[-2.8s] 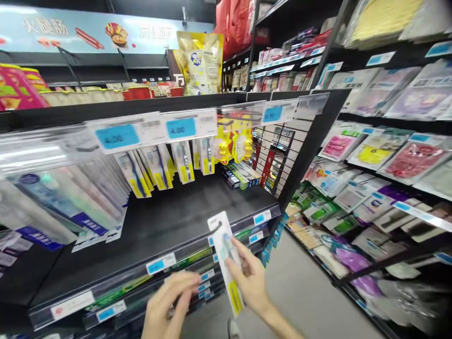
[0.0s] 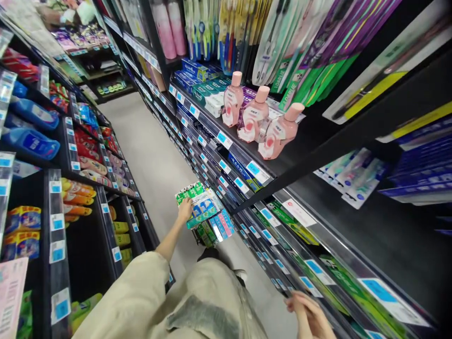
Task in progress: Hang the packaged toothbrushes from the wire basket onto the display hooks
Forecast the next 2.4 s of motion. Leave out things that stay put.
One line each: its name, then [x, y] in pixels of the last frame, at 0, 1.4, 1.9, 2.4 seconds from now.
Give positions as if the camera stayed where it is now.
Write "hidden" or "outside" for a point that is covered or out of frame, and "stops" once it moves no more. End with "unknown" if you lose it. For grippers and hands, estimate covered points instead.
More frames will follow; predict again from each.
white and yellow packaged toothbrush: hidden [313, 281] outside hidden

